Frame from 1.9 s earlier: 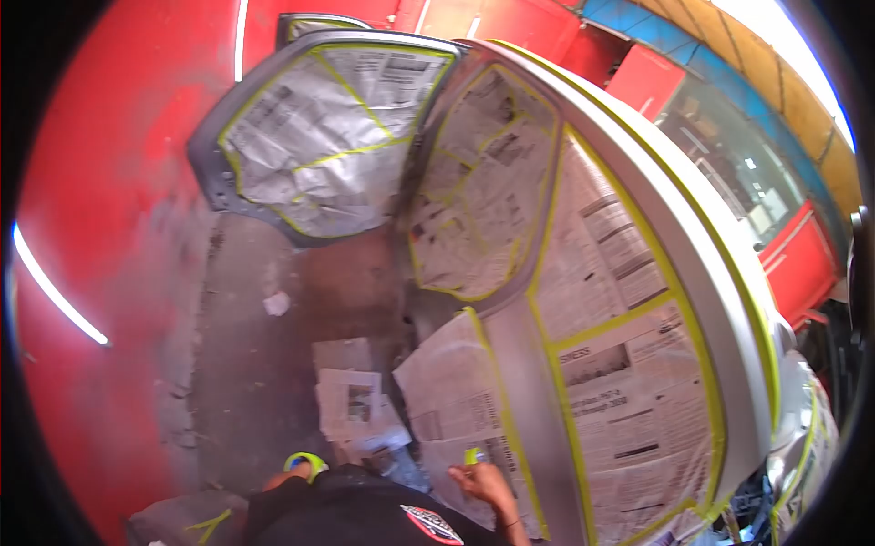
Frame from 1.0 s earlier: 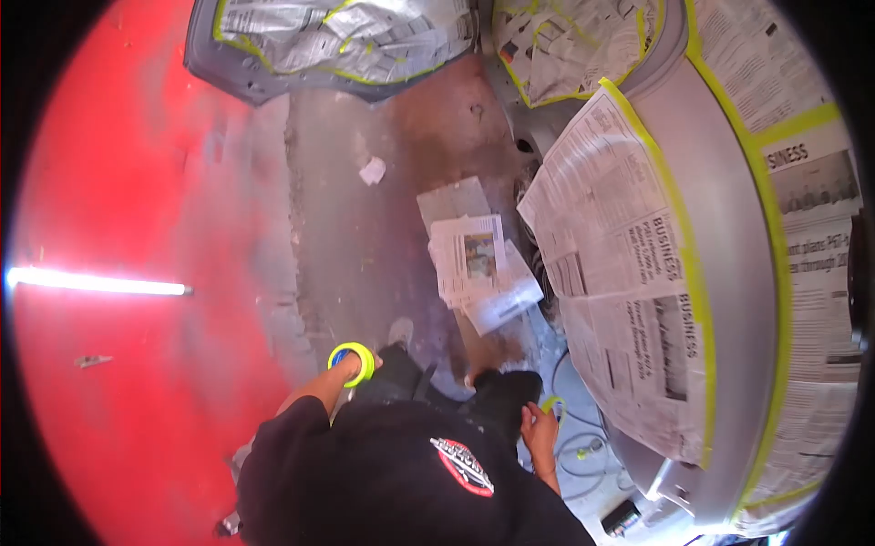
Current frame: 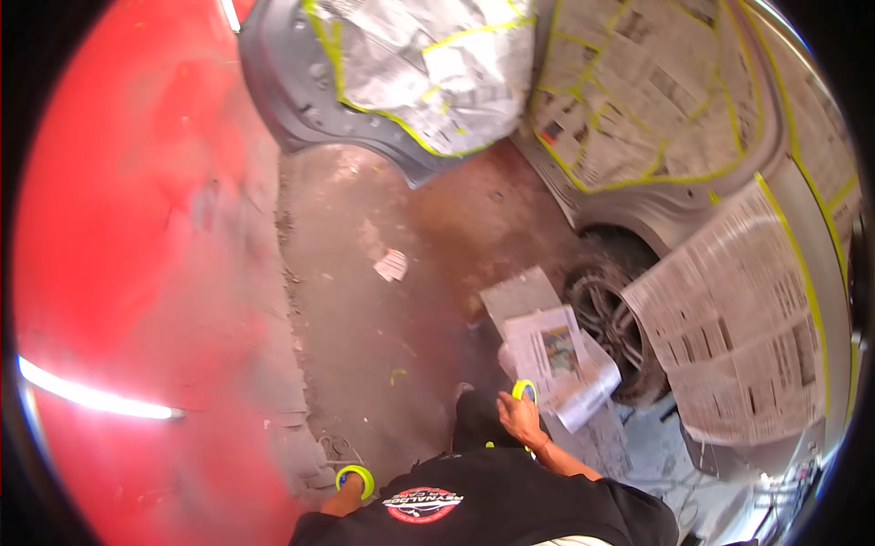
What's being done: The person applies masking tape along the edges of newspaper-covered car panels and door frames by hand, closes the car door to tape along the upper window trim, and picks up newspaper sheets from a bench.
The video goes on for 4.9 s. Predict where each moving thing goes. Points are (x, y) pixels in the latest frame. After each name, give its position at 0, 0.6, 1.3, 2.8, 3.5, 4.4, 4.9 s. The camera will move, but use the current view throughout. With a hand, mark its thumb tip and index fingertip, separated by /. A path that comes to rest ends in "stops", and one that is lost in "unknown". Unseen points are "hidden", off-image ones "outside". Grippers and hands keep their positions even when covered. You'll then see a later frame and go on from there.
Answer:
yellow-green masking tape roll: (524, 394) (351, 92) (342, 157) (295, 137) (416, 164) (375, 147) (375, 152)
gray newspaper-masked rear car door: (403, 75) (381, 33) (336, 49) (395, 39) (497, 23) (476, 1) (479, 3)
left hand: (368, 470)/(369, 481) (327, 347)/(328, 356) (264, 182)/(267, 184) (281, 140)/(285, 131) (356, 153)/(368, 133) (337, 92)/(339, 77) (337, 95)/(344, 85)
right hand: (499, 402)/(500, 396) (312, 109)/(312, 94) (323, 169)/(326, 159) (269, 151)/(279, 126) (384, 169)/(404, 143) (330, 184)/(328, 140) (333, 187)/(337, 138)

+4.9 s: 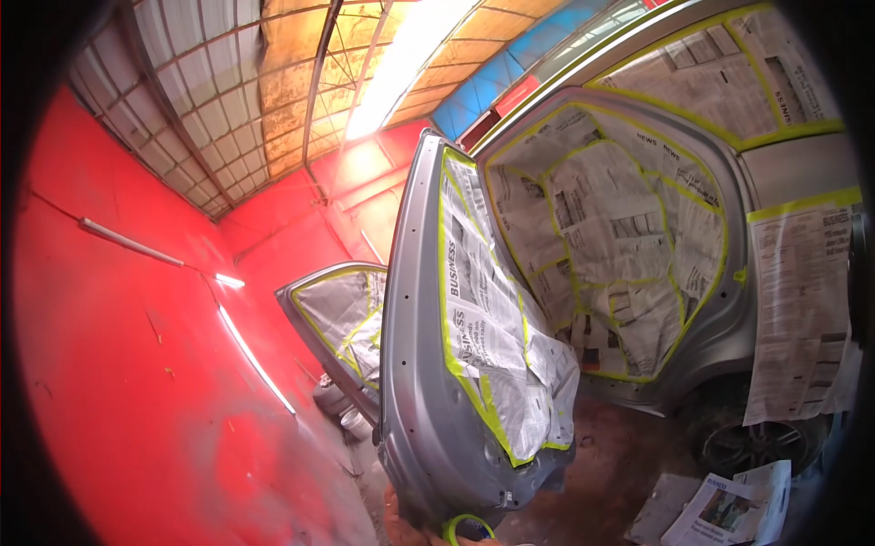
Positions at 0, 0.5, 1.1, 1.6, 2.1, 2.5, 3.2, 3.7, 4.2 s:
yellow-green masking tape roll: (470, 531) (486, 533) (586, 493) (614, 401) (464, 368) (516, 358) (494, 377) (462, 201) (423, 201)
left hand: (407, 502)/(405, 481) (403, 509)/(394, 487) (392, 497)/(383, 489) (379, 492)/(371, 486) (436, 461)/(405, 450) (520, 397)/(484, 393) (481, 429)/(468, 423) (365, 435)/(354, 434) (357, 432)/(347, 428)
right hand: outside/(428, 536) outside/(448, 529) (570, 519)/(576, 466) (618, 423)/(589, 396) (500, 393)/(437, 373) (552, 383)/(523, 381) (534, 407)/(487, 407) (465, 219)/(432, 198) (411, 207)/(393, 182)

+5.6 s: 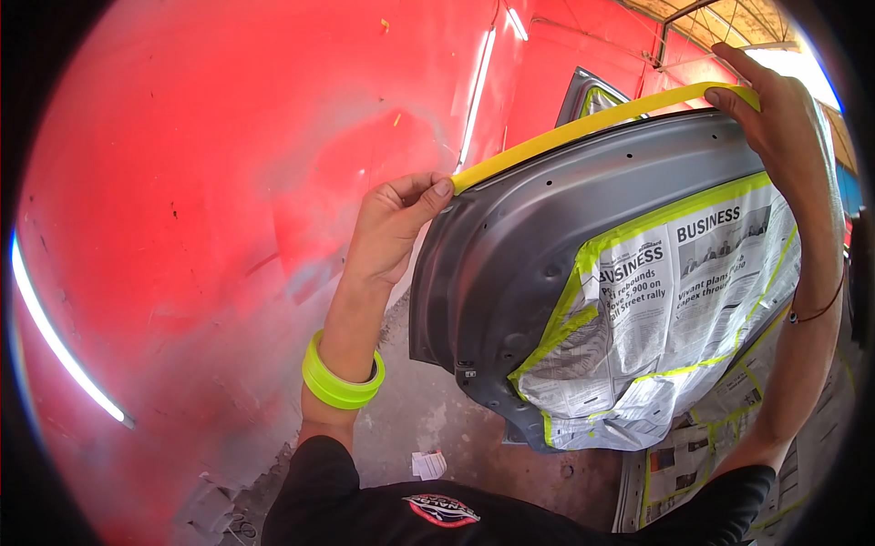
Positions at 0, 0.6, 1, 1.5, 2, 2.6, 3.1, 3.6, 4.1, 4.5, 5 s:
left hand: (443, 185)/(450, 180) (456, 186)/(432, 152) (467, 191)/(461, 131) (461, 188)/(462, 158) (463, 187)/(465, 157) (466, 188)/(476, 152) (489, 171)/(487, 128) (496, 175)/(503, 122) (516, 163)/(514, 118) (559, 150)/(554, 106) (561, 147)/(563, 113)
right hand: (721, 89)/(724, 48) (725, 88)/(730, 57) (733, 122)/(744, 113) (744, 126)/(752, 119) (746, 135)/(751, 135) (760, 155)/(759, 162) (768, 205)/(780, 216) (757, 176)/(767, 184) (766, 141)/(771, 145) (767, 166)/(770, 169) (758, 158)/(766, 168)

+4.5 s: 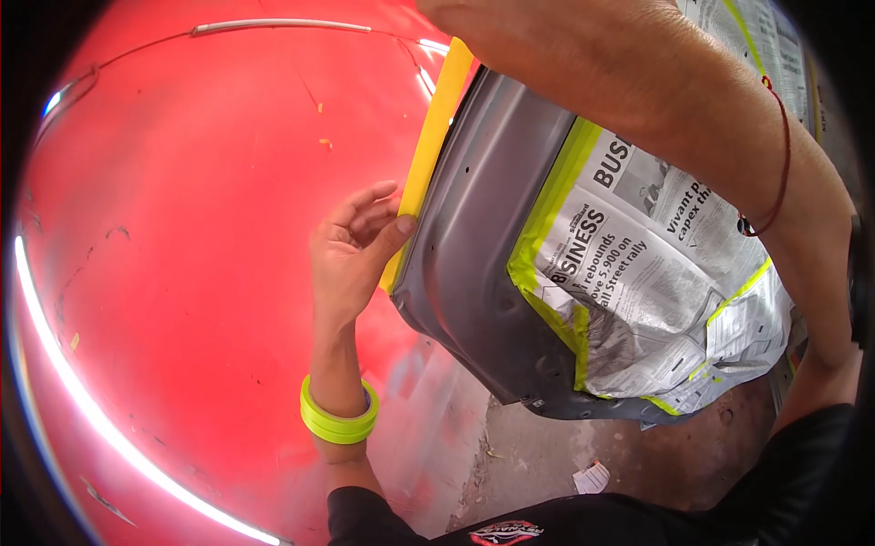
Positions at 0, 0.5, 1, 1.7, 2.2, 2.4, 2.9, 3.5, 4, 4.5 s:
yellow-green masking tape roll: hidden hidden hidden hidden outside outside outside outside outside (547, 67)
left hand: (411, 219)/(391, 181) (414, 212)/(402, 178) (417, 193)/(400, 166) (435, 156)/(423, 132) (445, 134)/(437, 106) (449, 119)/(444, 99) (464, 93)/(462, 85) (465, 87)/(466, 89) (470, 53)/(462, 38) (461, 74)/(461, 45)
right hand: (558, 27)/(566, 24) (554, 28)/(570, 27) (536, 33)/(551, 38) (587, 40)/(594, 45) (526, 37)/(539, 44) (514, 36)/(527, 42) (516, 33)/(535, 37) (527, 51)/(516, 29) (517, 28)/(518, 30) (523, 190)/(392, 60)

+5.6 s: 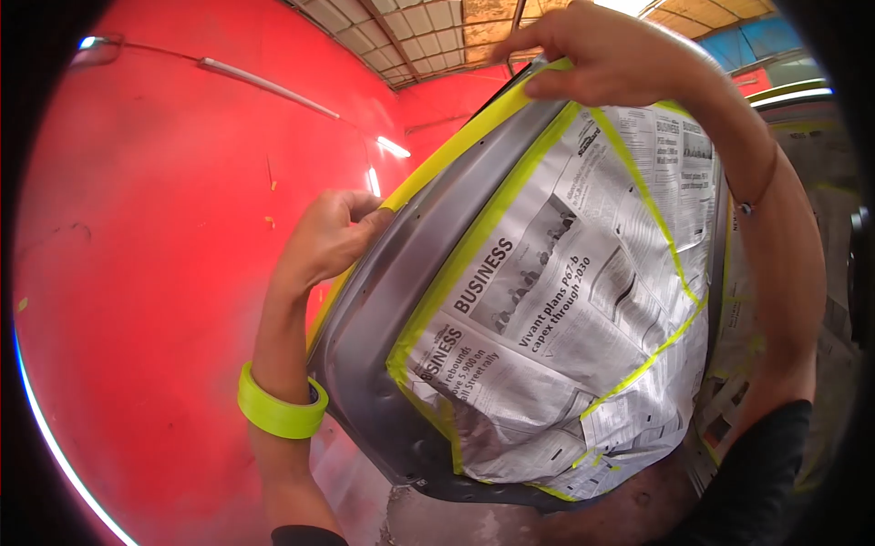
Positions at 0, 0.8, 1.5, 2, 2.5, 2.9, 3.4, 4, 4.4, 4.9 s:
yellow-green masking tape roll: (561, 71) hidden hidden hidden hidden (607, 68) stops
left hand: (387, 214)/(385, 219) (392, 214)/(391, 212) (412, 200)/(405, 178) (415, 179)/(405, 162) (428, 166)/(412, 150) (444, 152)/(433, 135) (445, 146)/(425, 131) (455, 137)/(444, 124) (465, 127)/(443, 118) (479, 115)/(463, 103)
right hand: (520, 95)/(486, 64) (528, 79)/(543, 76) (540, 82)/(549, 79) (534, 77)/(540, 83) (527, 75)/(534, 81) (529, 79)/(536, 81) (528, 77)/(531, 77) (530, 79)/(534, 76) (526, 83)/(530, 83) (523, 82)/(528, 82)

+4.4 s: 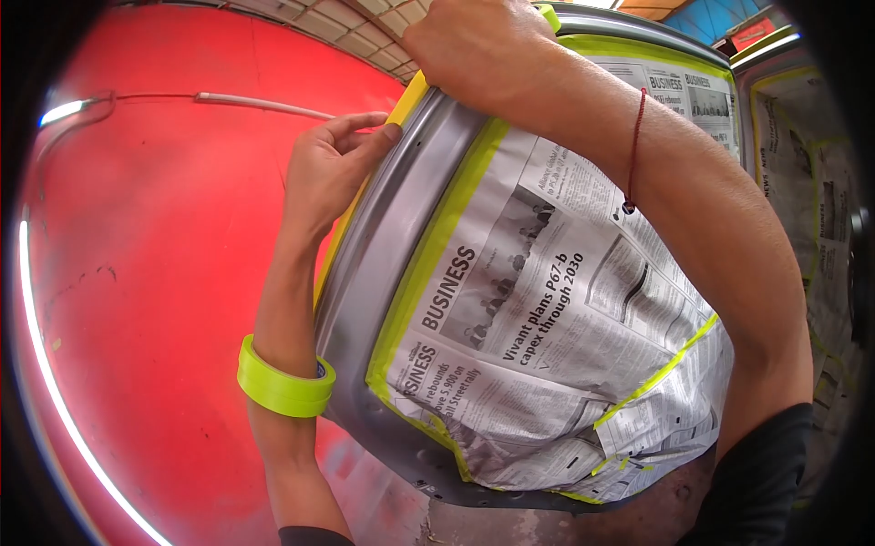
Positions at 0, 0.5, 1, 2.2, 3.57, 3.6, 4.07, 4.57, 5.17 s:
yellow-green masking tape roll: (545, 18) (545, 18) (545, 18) outside hidden hidden hidden outside outside
left hand: (396, 131)/(383, 124) (409, 113)/(398, 103) (421, 91)/(412, 82) (423, 92)/(421, 94) (464, 46)/(457, 50) (463, 47)/(457, 51) (462, 43)/(451, 52) (465, 48)/(458, 55) (466, 39)/(459, 51)
right hand: (452, 64)/(462, 61) (449, 63)/(460, 62) (442, 62)/(444, 52) (490, 22)/(485, 21) (455, 8)/(443, 1) (459, 10)/(445, 1) (497, 9)/(496, 3) (477, 5)/(481, 3) (488, 12)/(496, 9)

